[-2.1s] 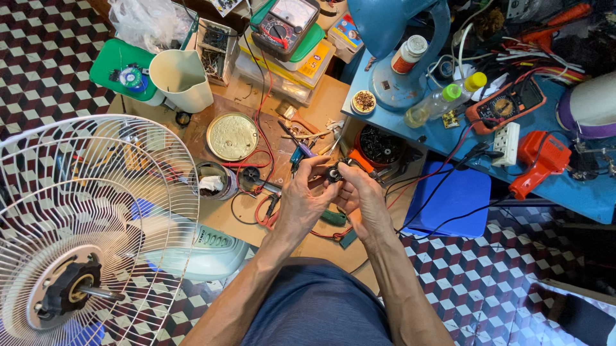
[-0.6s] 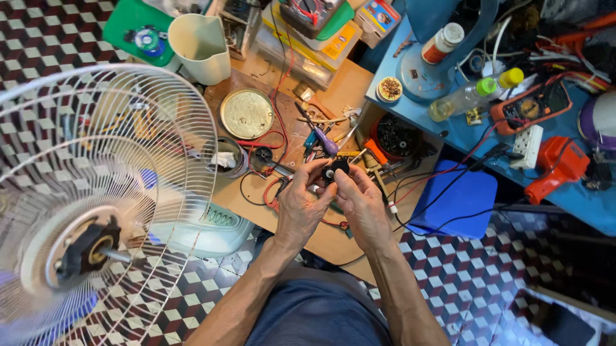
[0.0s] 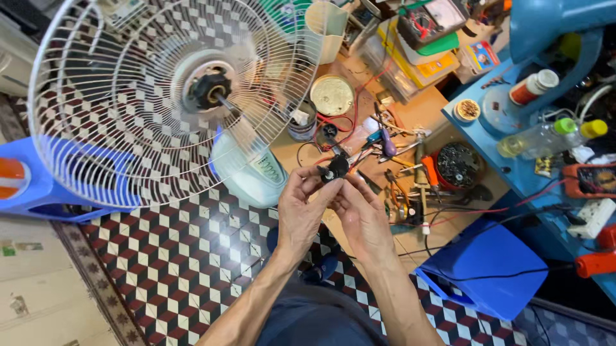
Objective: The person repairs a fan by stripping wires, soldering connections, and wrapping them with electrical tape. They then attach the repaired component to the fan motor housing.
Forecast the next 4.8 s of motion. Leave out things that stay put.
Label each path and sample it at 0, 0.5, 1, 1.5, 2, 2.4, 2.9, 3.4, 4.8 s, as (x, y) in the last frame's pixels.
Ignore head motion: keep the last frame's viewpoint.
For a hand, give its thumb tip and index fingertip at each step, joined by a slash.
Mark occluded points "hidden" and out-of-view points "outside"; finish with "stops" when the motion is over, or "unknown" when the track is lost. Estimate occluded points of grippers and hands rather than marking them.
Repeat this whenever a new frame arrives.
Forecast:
black plastic gearbox cover with white shaft: (336, 168) (166, 219) outside (9, 81) (80, 26) (162, 69) (168, 106) (200, 88) (216, 74)
left hand: (333, 185)/(324, 172) (162, 243)/(144, 226) (3, 211)/outside outside (52, 41)/(70, 22) (138, 74)/(160, 64) (148, 82)/(179, 64) (212, 50)/(235, 51) (216, 85)/(237, 80)
right hand: (350, 187)/(342, 176) (190, 230)/(177, 224) outside (25, 97)/(29, 89) (81, 43)/(90, 38) (152, 82)/(162, 78) (159, 112)/(173, 112) (191, 89)/(201, 96) (219, 78)/(205, 85)

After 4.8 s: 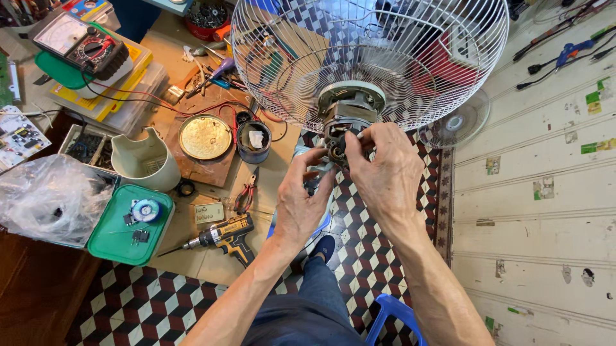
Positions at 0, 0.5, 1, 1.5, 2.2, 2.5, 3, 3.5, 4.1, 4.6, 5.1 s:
black plastic gearbox cover with white shaft: (343, 147) (343, 149) (340, 156) (337, 169) (333, 185) (334, 187) (332, 189) (326, 191) (334, 188) (332, 190) (330, 192)
left hand: (333, 173)/(321, 149) (348, 173)/(331, 142) (349, 179)/(334, 148) (350, 193)/(325, 154) (350, 205)/(310, 173) (353, 208)/(312, 175) (353, 211)/(314, 176) (346, 208)/(312, 176) (341, 207)/(308, 180) (349, 211)/(317, 175) (349, 210)/(316, 178)
right hand: (350, 135)/(364, 143) (346, 141)/(361, 154) (345, 154)/(361, 162) (342, 163)/(358, 161) (347, 190)/(342, 168) (341, 188)/(336, 174) (340, 189)/(336, 178) (332, 190)/(330, 177) (337, 184)/(334, 173) (337, 187)/(333, 176) (336, 191)/(333, 178)

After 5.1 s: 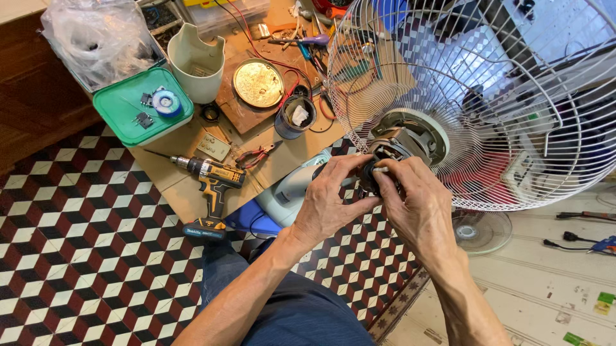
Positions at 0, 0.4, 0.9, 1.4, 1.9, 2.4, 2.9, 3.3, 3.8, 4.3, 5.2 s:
black plastic gearbox cover with white shaft: (372, 175) (373, 175) (367, 162) (371, 167) (370, 172) (372, 183) (381, 195) (391, 205) stops
left hand: (378, 202)/(366, 155) (377, 199)/(366, 154) (378, 195)/(363, 147) (387, 194)/(378, 149) (380, 194)/(373, 154) (375, 185)/(375, 162) (386, 202)/(376, 168) (321, 179)/(314, 161) (287, 105)/(288, 98) (289, 110)/(287, 107) (274, 94)/(270, 94)
right hand: (379, 177)/(383, 163) (422, 182)/(420, 160) (406, 204)/(414, 184) (396, 206)/(404, 182) (401, 206)/(399, 190) (410, 203)/(375, 196) (404, 204)/(390, 205) (399, 232)/(367, 232) (275, 212)/(276, 207) (277, 207)/(279, 209) (274, 206)/(279, 208)

